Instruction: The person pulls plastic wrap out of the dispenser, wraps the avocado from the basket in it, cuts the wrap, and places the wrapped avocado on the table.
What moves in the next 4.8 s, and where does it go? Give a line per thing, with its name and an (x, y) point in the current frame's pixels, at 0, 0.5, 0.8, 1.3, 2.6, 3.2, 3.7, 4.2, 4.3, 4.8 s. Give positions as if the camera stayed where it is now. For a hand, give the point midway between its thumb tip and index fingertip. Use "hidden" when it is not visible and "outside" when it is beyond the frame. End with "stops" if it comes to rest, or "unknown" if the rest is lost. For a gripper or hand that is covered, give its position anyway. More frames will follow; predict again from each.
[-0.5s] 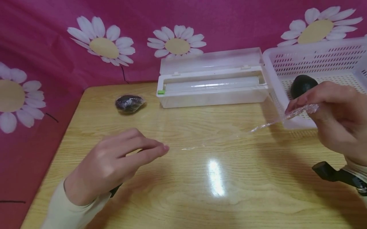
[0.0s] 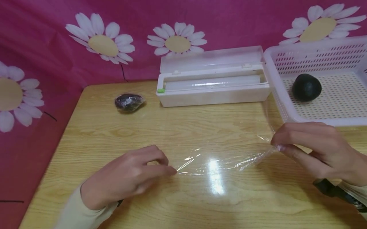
clear plastic wrap sheet: (218, 135) (214, 134) (213, 132) (214, 131) (213, 133) (213, 132) (212, 131) stops
right hand: (276, 148) (263, 159) (266, 166) (266, 170) (267, 176) (263, 175) (263, 161) (290, 115) (293, 103) (302, 76)

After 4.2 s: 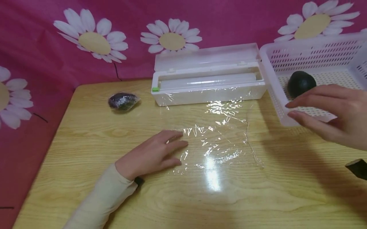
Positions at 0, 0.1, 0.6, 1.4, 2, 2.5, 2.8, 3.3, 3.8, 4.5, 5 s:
dark green avocado: (302, 85) (302, 85) (302, 85) (302, 85) (298, 83) (300, 78) (302, 68) (308, 48) (297, 56) (256, 94) (226, 124)
right hand: (286, 113) (289, 100) (297, 73) (293, 65) (291, 83) (291, 80) (293, 73) (297, 58) (285, 63) (247, 97) (220, 124)

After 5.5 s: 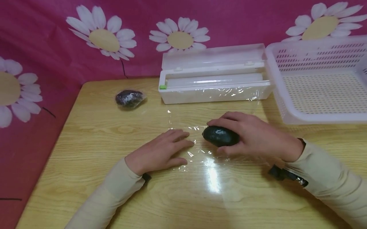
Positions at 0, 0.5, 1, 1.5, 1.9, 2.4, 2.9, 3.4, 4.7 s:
dark green avocado: (221, 136) (217, 144) stops
clear plastic wrap sheet: (206, 123) (206, 123) (206, 123) (206, 123) (206, 123) (206, 123) (215, 126) (215, 127) (220, 126)
right hand: (214, 137) (211, 145) (210, 145) (213, 145) (216, 139) (242, 144) (252, 167) (254, 160) (244, 140)

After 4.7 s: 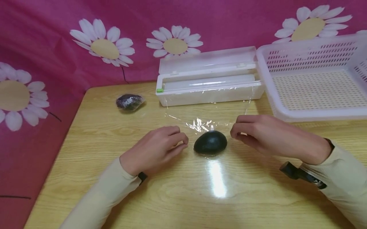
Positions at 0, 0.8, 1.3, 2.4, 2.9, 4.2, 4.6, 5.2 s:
dark green avocado: (210, 143) (210, 143) (208, 140) (210, 140) (210, 139) (209, 133) (208, 131) (207, 129)
clear plastic wrap sheet: (209, 123) (208, 115) (208, 113) (209, 114) (211, 112) (209, 113) stops
left hand: (188, 144) (205, 133) (209, 128) (209, 123) (208, 121) (206, 130) (204, 125) (208, 124)
right hand: (236, 138) (210, 132) (213, 131) (211, 147) (210, 142) (210, 128) (209, 126) (211, 119)

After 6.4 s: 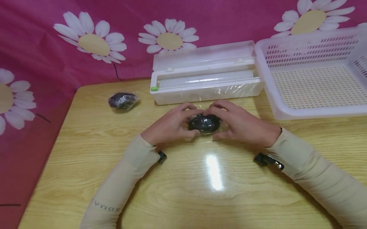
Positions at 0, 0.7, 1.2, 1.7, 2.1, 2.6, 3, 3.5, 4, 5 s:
dark green avocado: (204, 123) (203, 119) (203, 116) (202, 113) (202, 112) (201, 110) (201, 110) stops
clear plastic wrap sheet: (205, 109) (204, 107) (203, 106) (203, 105) (203, 105) (202, 104) (202, 105) (202, 105) (201, 105) (186, 109)
left hand: (204, 122) (201, 118) (200, 117) (198, 114) (199, 112) (197, 110) (197, 111) (197, 112) (197, 111) (162, 85)
right hand: (209, 126) (207, 120) (206, 117) (208, 114) (207, 112) (207, 111) (209, 111) (208, 112) (208, 113) (202, 105)

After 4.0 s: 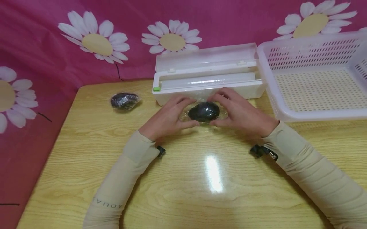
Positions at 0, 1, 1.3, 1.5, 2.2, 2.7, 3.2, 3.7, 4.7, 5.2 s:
clear plastic wrap sheet: (204, 106) (182, 110) stops
green slide cutter: (157, 89) (157, 89) (157, 89) (157, 89) (157, 89) (157, 89) (157, 89) (159, 89) (177, 88) (191, 86)
left hand: (199, 112) (164, 85) (164, 85) (163, 85) (162, 94) stops
right hand: (210, 114) (205, 106) (197, 99) (191, 93) (176, 81) (161, 88) (160, 90) (164, 91) (179, 89) (195, 88)

